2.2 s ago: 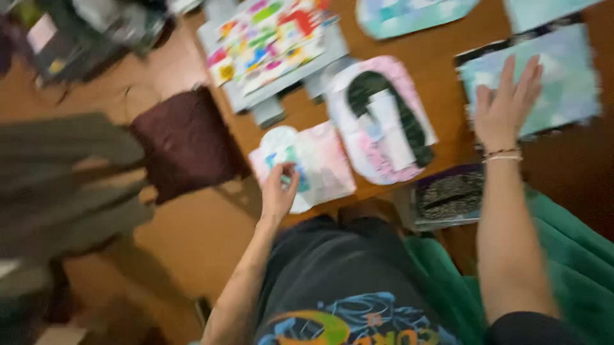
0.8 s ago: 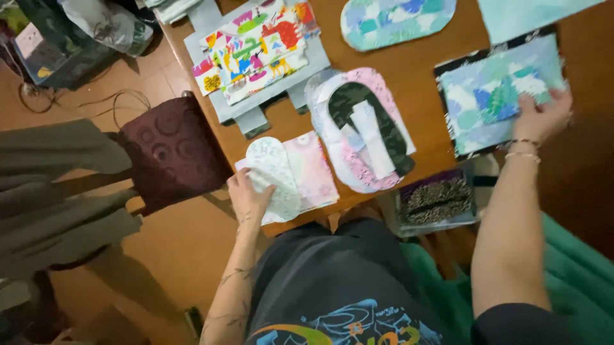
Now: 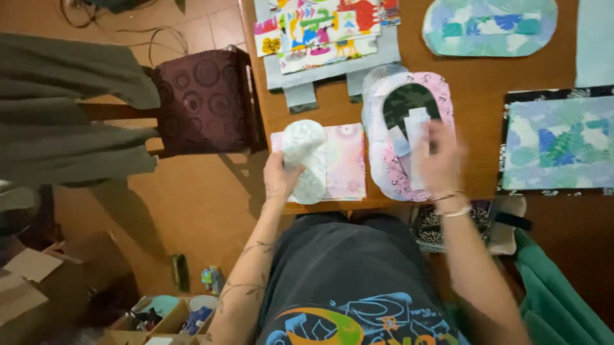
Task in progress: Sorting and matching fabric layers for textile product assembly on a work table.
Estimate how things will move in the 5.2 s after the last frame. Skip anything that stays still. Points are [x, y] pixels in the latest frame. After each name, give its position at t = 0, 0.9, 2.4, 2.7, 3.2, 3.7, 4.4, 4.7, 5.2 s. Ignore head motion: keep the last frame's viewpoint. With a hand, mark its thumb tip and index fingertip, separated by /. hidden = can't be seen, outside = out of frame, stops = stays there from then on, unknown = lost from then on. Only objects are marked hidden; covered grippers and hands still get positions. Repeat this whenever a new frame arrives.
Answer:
pale green animal-print oval fabric: [305, 161] [341, 164] [499, 20] [498, 21] [484, 36] stops
pink mandala-print fabric rectangle: [336, 163] [336, 163] [336, 163] [336, 163] [336, 163] [312, 160] [327, 168] [341, 164] [565, 148]
left hand: [302, 168]/[288, 158] [313, 174]/[312, 165] [473, 23]/[470, 18] [466, 24]/[457, 12] [326, 125]/[333, 119] [323, 180]/[324, 167] [298, 159]/[291, 163] [309, 151]/[305, 156] [526, 150]/[509, 158]
right hand: [421, 141]/[421, 129] [380, 152]/[371, 141] [520, 24]/[542, 17] [515, 24]/[540, 15] [416, 124]/[415, 122] [343, 156]/[353, 139] [351, 175]/[369, 151] [376, 177]/[393, 151] outside

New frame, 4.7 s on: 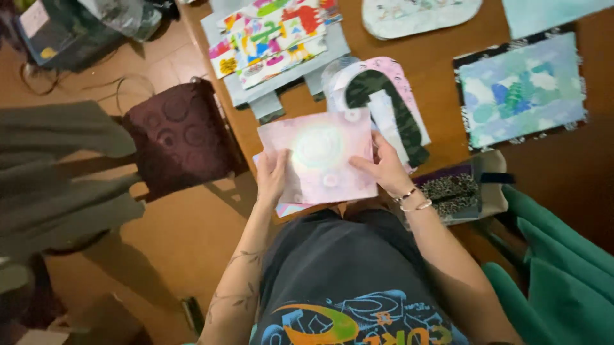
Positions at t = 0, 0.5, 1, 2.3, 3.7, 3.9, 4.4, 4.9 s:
pink mandala-print fabric rectangle: [318, 158] [516, 94] [527, 81] [518, 85] stops
pastel chevron fabric rectangle: [291, 208] [291, 208] [291, 208] [298, 174] [510, 122] [446, 137] [366, 145] [342, 154]
pink mandala-print oval fabric: hidden hidden hidden hidden [316, 182] [292, 163] [324, 163] [306, 159]
small pink fabric patch: hidden [301, 169] [301, 169] [313, 180] [321, 170] [322, 165] [325, 151] [314, 135]
left hand: [283, 152]/[281, 158] [479, 102]/[467, 114] [484, 82]/[463, 87] [298, 179]/[301, 178] [315, 180]/[300, 180] [303, 167]/[302, 164] [332, 164]/[327, 155] [308, 156]/[305, 156]
right hand: [351, 160]/[360, 132] [581, 92]/[588, 84] [526, 72]/[566, 46] [317, 148]/[313, 142] [559, 87]/[551, 74] [485, 88]/[473, 85] [362, 102]/[349, 103] [327, 144]/[328, 120]

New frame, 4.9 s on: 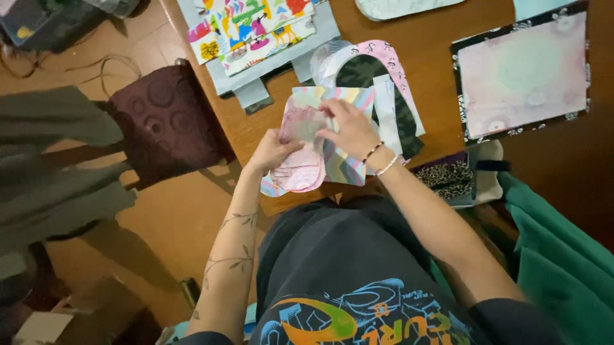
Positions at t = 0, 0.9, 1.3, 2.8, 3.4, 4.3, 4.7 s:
pastel chevron fabric rectangle: [336, 144] [341, 137] [340, 130] [529, 95] [521, 80] stops
pink mandala-print oval fabric: [298, 149] [302, 141] [307, 148] [556, 43] [449, 21] [272, 158] [290, 153]
small pink fabric patch: [305, 125] [513, 78] [518, 74] hidden hidden hidden hidden
left hand: [300, 146]/[297, 146] [304, 142]/[295, 149] [306, 154]/[305, 158] [522, 40]/[525, 27] [419, 34]/[405, 33] [276, 161]/[270, 159] [298, 158]/[290, 151]
right hand: [319, 135]/[319, 109] [533, 88]/[545, 80] [519, 67]/[549, 50] [544, 110]/[556, 126] [422, 121]/[425, 124] [309, 148]/[307, 141] [305, 151]/[325, 124]

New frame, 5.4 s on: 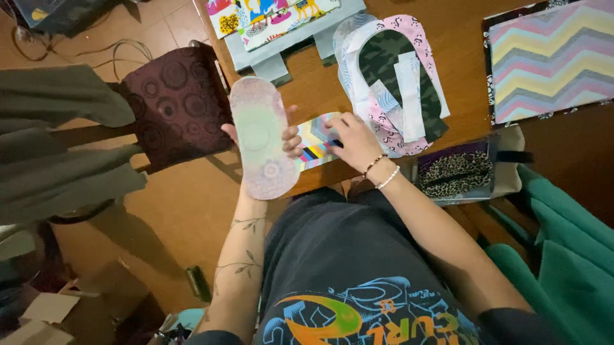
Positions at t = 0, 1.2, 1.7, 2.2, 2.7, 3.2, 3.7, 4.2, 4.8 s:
pastel chevron fabric rectangle: [555, 62] [555, 62] [555, 62] [555, 62] [555, 62] [557, 64] [568, 51] [564, 57] [572, 51]
pink mandala-print oval fabric: [262, 138] [291, 138] [239, 116] [284, 110] [298, 116] [297, 122] stops
pastel chevron oval fabric: [316, 143] [316, 143] [302, 149] [343, 173] [332, 142] stops
left hand: [240, 120]/[298, 109] [279, 132]/[311, 119] [265, 121]/[253, 106] [293, 132]/[273, 88] [320, 112]/[309, 80] [485, 105]/[481, 91] [540, 84]/[519, 70] [519, 85]/[520, 73] [536, 57]/[525, 74]
right hand: [321, 152]/[328, 125] [317, 132]/[320, 114] [346, 141]/[339, 136] [359, 156]/[361, 162] [417, 102]/[423, 93] [513, 93]/[516, 89] [534, 92]/[541, 79] [556, 84]/[565, 78] [556, 78]/[554, 65]

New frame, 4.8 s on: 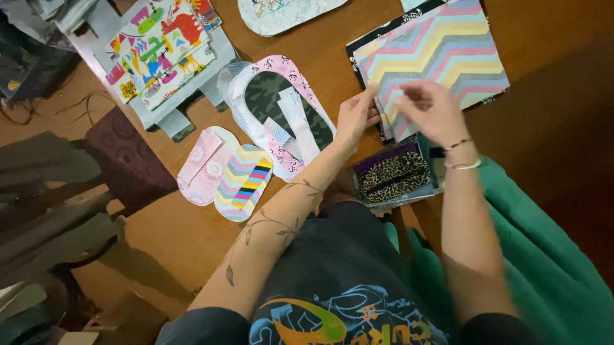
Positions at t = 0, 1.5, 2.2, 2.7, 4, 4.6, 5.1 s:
pink mandala-print fabric rectangle: hidden [407, 91] [401, 81] [496, 58] hidden hidden hidden
pastel chevron fabric rectangle: [432, 62] [476, 64] [463, 59] [470, 134] [422, 67] [432, 66] [432, 66]
left hand: [375, 86]/[371, 102] [402, 53]/[414, 50] [386, 52]/[380, 52] [352, 25]/[360, 20] [369, 110]/[370, 124] [407, 26]/outside [396, 30]/[408, 21]
right hand: [396, 103]/[398, 88] [420, 89]/[472, 62] [403, 91]/[479, 64] [482, 75]/[490, 55] [476, 73]/[486, 61] [442, 111]/[446, 114] [434, 103]/[436, 98]

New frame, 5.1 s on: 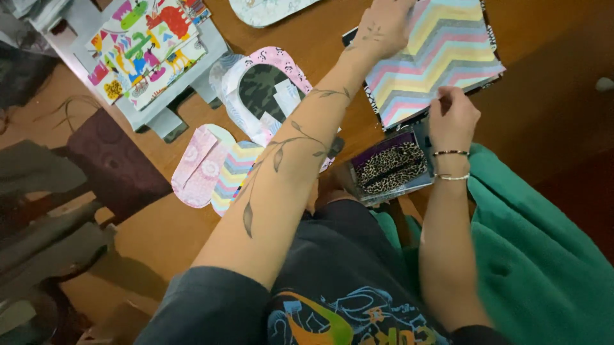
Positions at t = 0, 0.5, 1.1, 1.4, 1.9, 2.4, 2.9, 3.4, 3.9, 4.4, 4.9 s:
pastel chevron fabric rectangle: [434, 59] [409, 62] stops
pastel chevron oval fabric: [236, 175] [236, 175] [236, 175] [236, 175] [236, 175] [236, 175] [236, 175] [236, 175] [248, 178] [246, 187] [241, 191]
stack of camouflage and pink oval fabrics: [271, 103] [275, 113] [287, 91] [344, 120] [301, 78] [270, 79] [293, 97] [297, 100] [290, 97] stops
left hand: [395, 25]/[408, 15] [225, 120]/[209, 111] [272, 117]/[268, 104] [301, 163]/[313, 141] [267, 180]/[262, 131] [258, 136]/[238, 96] [261, 103]/[275, 63] [233, 104]/[229, 81] [241, 201]/[208, 171] [216, 209]/[227, 202] [216, 188]/[220, 180]
right hand: [437, 97]/[438, 92] [306, 123]/[335, 88] [283, 118]/[297, 109] [316, 106]/[310, 96] [295, 103]/[297, 93] [268, 99]/[277, 86] [308, 88]/[299, 87] [305, 101]/[320, 81] [268, 126]/[261, 108] [266, 179]/[262, 172] [240, 185]/[239, 178]

